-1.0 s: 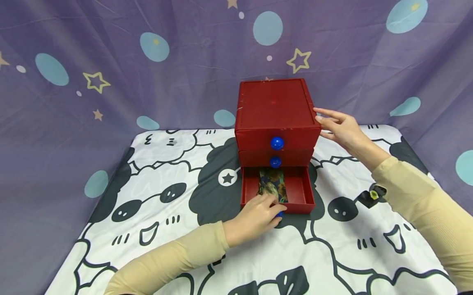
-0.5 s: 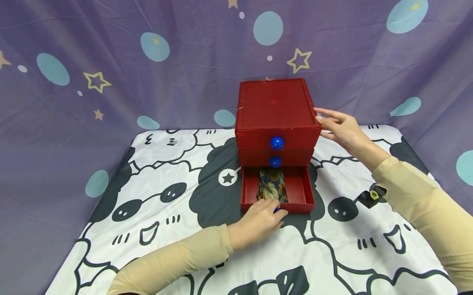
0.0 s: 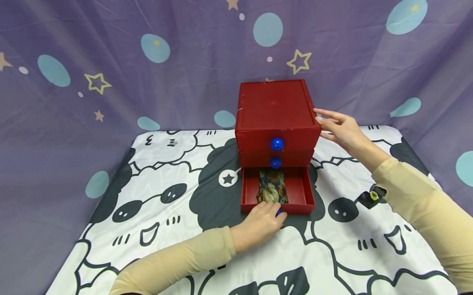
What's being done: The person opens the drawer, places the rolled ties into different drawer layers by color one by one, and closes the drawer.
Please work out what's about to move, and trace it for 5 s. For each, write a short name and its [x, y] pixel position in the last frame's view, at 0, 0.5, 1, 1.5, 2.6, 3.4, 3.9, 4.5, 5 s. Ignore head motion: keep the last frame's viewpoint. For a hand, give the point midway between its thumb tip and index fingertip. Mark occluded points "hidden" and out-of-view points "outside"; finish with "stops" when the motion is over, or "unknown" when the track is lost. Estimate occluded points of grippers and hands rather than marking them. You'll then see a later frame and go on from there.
red plastic drawer with blue knob: [278, 198] [278, 198] [278, 198] [278, 196] [276, 184] [277, 180] [277, 177] stops
left hand: [277, 216] [275, 215] [275, 215] [275, 211] [272, 195] [272, 188] [273, 184] [272, 181] [270, 178]

